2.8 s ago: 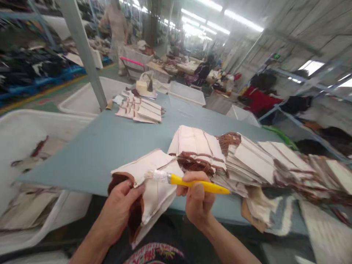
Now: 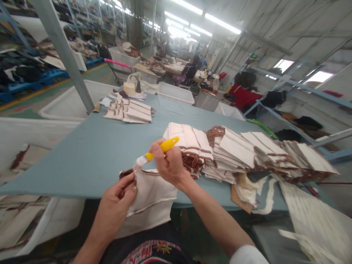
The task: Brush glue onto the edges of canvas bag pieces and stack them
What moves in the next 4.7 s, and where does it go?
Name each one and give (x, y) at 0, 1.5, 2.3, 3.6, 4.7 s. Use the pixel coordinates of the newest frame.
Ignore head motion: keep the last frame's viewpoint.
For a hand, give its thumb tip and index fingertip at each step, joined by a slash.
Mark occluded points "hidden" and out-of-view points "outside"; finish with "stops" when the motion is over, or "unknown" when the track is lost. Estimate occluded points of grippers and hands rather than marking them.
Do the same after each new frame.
yellow-handled glue brush: (156, 152) hidden (143, 200) (172, 169) (166, 163)
cream canvas bag piece with brown trim: (150, 198) (139, 182) (129, 179) (143, 176) (148, 186)
left hand: (141, 185)/(142, 176) (138, 181)/(137, 186) (126, 183)/(129, 198) (135, 185)/(138, 201) (143, 190)/(139, 189)

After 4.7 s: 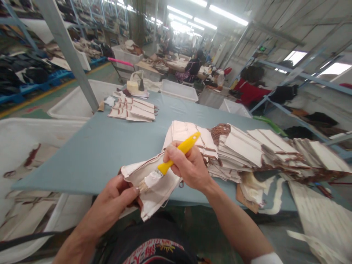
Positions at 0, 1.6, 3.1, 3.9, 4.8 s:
yellow-handled glue brush: (169, 163) (142, 137) (160, 181) (174, 131) (173, 104)
cream canvas bag piece with brown trim: (151, 185) hidden (150, 168) (152, 172) (146, 148)
right hand: (167, 144)/(166, 163) (129, 136)/(136, 150) (146, 180)/(142, 185) (169, 131)/(161, 130) (170, 94)/(164, 104)

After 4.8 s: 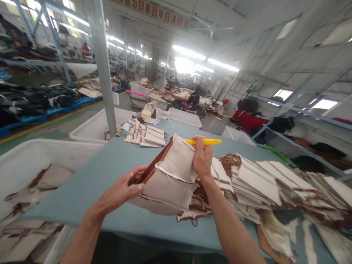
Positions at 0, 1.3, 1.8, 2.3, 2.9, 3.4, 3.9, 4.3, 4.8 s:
yellow-handled glue brush: (200, 142) hidden hidden (243, 156) (299, 199) (332, 234) (309, 209) (222, 169) (203, 182)
cream canvas bag piece with brown trim: (168, 178) (168, 132) (158, 138) stops
cream canvas bag piece with brown trim: hidden hidden hidden (220, 168) (220, 168) (222, 167) (198, 140) (201, 193) (167, 192)
left hand: (144, 184)/(149, 173) (167, 120)/(166, 120) (156, 125)/(156, 127) (165, 127)/(164, 130) (208, 170)/(203, 167) (227, 174)/(223, 173) (204, 134)/(197, 134) (202, 174)/(192, 175) (148, 193)/(143, 190)

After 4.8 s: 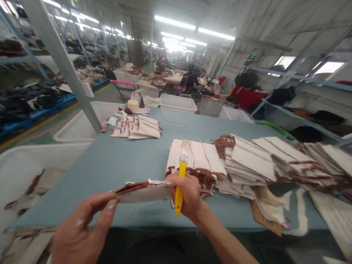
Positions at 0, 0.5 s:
yellow-handled glue brush: (181, 177) (165, 198)
cream canvas bag piece with brown trim: (143, 192) (131, 207)
left hand: (117, 198)/(116, 193) (125, 207)/(122, 197)
right hand: (170, 186)/(164, 186) (154, 204)/(147, 206)

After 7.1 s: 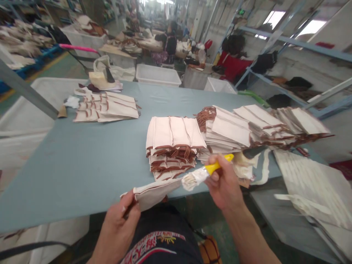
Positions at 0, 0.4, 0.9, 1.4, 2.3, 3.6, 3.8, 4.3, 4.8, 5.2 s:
yellow-handled glue brush: (208, 171) (141, 186) (133, 193) (153, 198) (147, 203) (155, 180) (154, 181) (151, 191) (141, 206) (131, 226)
cream canvas bag piece with brown trim: (151, 195) (109, 191) (97, 186) (112, 186) (117, 188) (113, 203) (129, 212) (134, 218) (127, 224) (119, 231)
left hand: (138, 202)/(147, 198) (96, 218)/(105, 226) (85, 217)/(89, 241) (100, 218)/(107, 238) (106, 219)/(117, 230) (109, 212)/(115, 218) (112, 212)/(121, 197) (113, 237)/(123, 199) (112, 226)/(122, 196) (104, 247)/(116, 194)
right hand: (215, 155)/(212, 164) (147, 160)/(150, 175) (140, 168)/(140, 186) (155, 174)/(154, 192) (151, 172)/(155, 191) (161, 162)/(162, 175) (157, 162)/(159, 176) (155, 183)/(150, 186) (141, 207)/(139, 202) (124, 243)/(127, 224)

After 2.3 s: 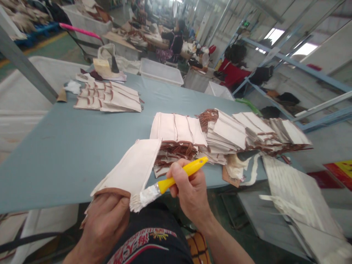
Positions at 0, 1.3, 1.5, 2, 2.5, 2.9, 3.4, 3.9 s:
yellow-handled glue brush: (168, 183) (171, 165) (173, 165) (176, 171) (168, 182) (167, 194) (176, 184) (153, 176)
cream canvas bag piece with brown trim: (130, 172) (126, 186) (142, 195) (150, 198) (145, 203) (141, 207) (138, 199) (134, 172)
left hand: (120, 199)/(130, 210) (123, 192)/(129, 199) (128, 192)/(134, 181) (134, 212)/(138, 182) (134, 202)/(137, 179) (131, 217)/(135, 176) (128, 205)/(131, 176) (125, 183)/(127, 169)
right hand: (174, 156)/(172, 175) (181, 149)/(176, 163) (180, 148)/(175, 162) (185, 162)/(172, 169) (171, 182)/(164, 181) (165, 205)/(161, 194) (183, 180)/(171, 183) (168, 167)/(159, 175)

